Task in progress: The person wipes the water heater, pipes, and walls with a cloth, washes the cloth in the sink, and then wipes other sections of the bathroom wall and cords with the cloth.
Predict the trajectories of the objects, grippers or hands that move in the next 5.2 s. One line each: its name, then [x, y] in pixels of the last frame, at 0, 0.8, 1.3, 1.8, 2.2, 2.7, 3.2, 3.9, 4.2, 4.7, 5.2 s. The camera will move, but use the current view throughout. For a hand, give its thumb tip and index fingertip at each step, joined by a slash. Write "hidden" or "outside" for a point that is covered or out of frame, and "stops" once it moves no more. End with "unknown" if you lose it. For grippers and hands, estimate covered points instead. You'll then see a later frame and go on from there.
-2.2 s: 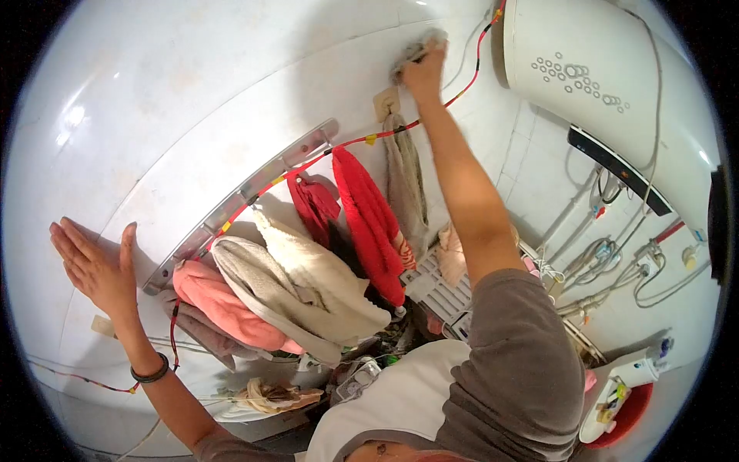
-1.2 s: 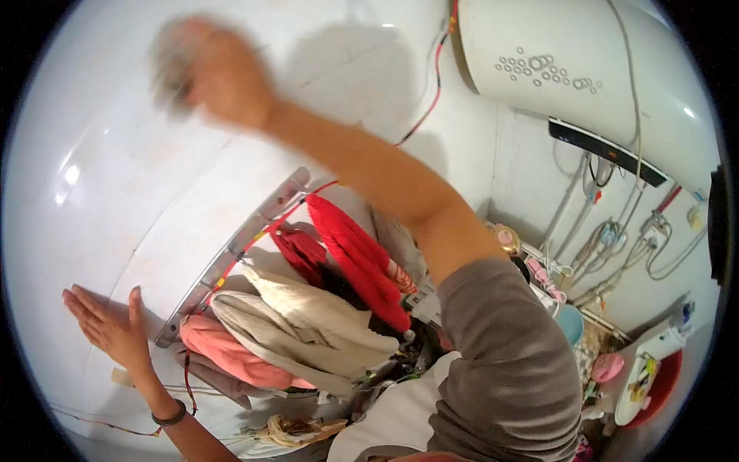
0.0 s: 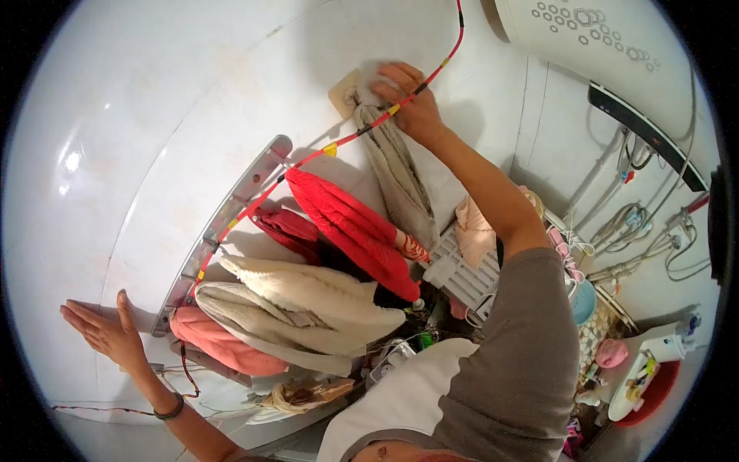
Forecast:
gray cleaning cloth: [375, 83] hidden hidden hidden hidden hidden hidden [58, 156] [114, 329] outside hidden
left hand: [115, 290]/[68, 301] [93, 343]/[65, 342] outside outside outside outside outside/[233, 459] [241, 438]/[237, 434] [245, 428]/[241, 425] [245, 432]/[241, 430] [171, 400]/[142, 397]

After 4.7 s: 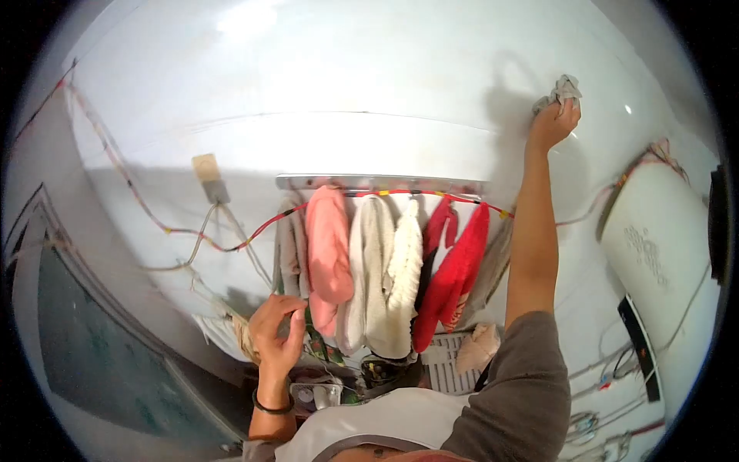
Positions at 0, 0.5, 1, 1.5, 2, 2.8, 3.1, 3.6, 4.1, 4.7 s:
gray cleaning cloth: [561, 94] outside outside [132, 154] [93, 87] [109, 155] [147, 34] [164, 118] [183, 136] [255, 247]
left hand: [301, 310]/[300, 306] [265, 225]/[242, 192] [284, 174]/[240, 117] [276, 171]/[246, 128] [203, 153]/[203, 125] [267, 161]/[227, 119] [278, 173]/[235, 120] [272, 258]/[250, 237] [223, 329]/[208, 322] [246, 325]/[237, 318]
right hand: [554, 98]/[565, 91] [314, 15]/outside outside [131, 134]/[122, 138] [101, 90]/[96, 86] [114, 163]/[109, 154] [133, 40]/[129, 42] [180, 111]/[168, 117] [185, 132]/[180, 131] [254, 238]/[251, 237]

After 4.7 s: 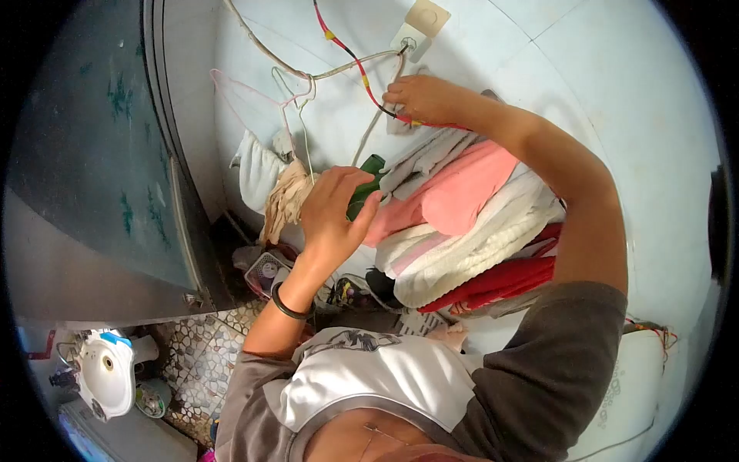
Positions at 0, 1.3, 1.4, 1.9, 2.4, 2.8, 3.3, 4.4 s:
gray cleaning cloth: [401, 119] [350, 113] [335, 162] [342, 100] [345, 79] [359, 81] [347, 65] outside
left hand: [374, 194]/[368, 179] [373, 199]/[344, 158] [360, 197]/[332, 159] [337, 100]/[341, 99] [330, 69]/[340, 63] [368, 83]/[366, 89] [338, 77]/[344, 58] outside
right hand: [409, 112]/[404, 108] [378, 135]/[368, 110] [345, 180]/[340, 152] [630, 41]/[643, 31] [641, 46]/[662, 56] [618, 26]/[639, 26] [620, 38]/[641, 26] [626, 40]/[636, 23]

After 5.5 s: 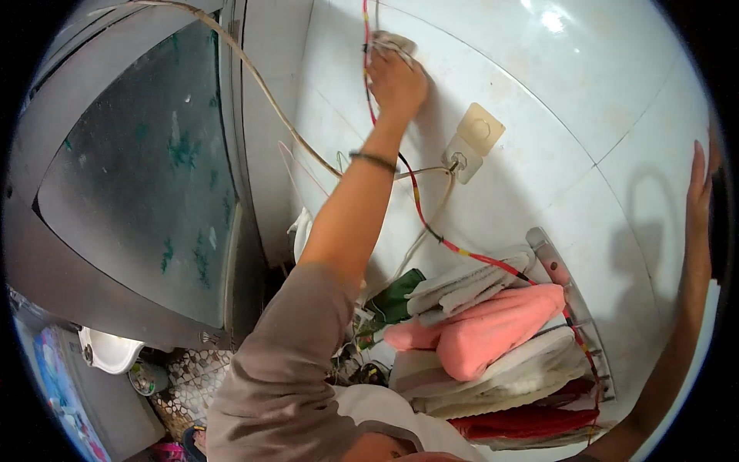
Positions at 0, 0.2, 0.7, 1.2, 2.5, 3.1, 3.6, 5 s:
gray cleaning cloth: [393, 47] [393, 66] [344, 83] [387, 159] [384, 95] [325, 17] outside hidden
left hand: [413, 67]/[385, 52] [415, 88]/[391, 75] [344, 61]/[343, 64] [392, 159]/[389, 145] [389, 75]/[382, 75] [327, 9]/[325, 12] outside outside

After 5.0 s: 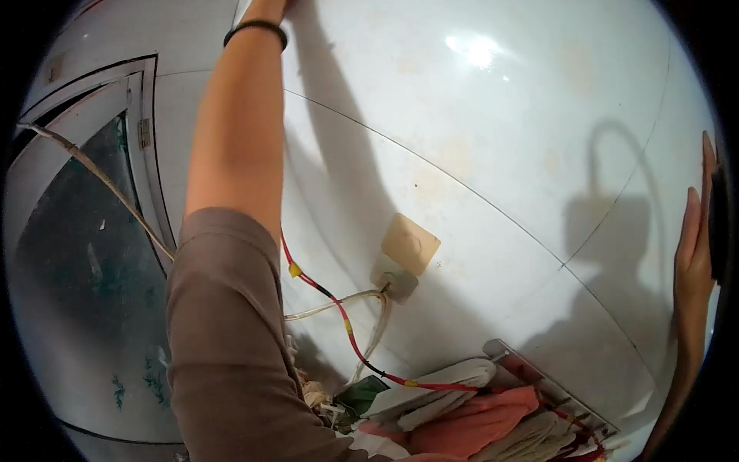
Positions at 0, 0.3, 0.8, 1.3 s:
gray cleaning cloth: hidden [295, 34] [309, 36] [384, 216]
left hand: outside [291, 4]/[273, 8] [317, 38]/[302, 35] [395, 234]/[381, 220]
right hand: [693, 206]/[699, 163] [693, 192]/[702, 145] [676, 199]/[690, 166] unknown

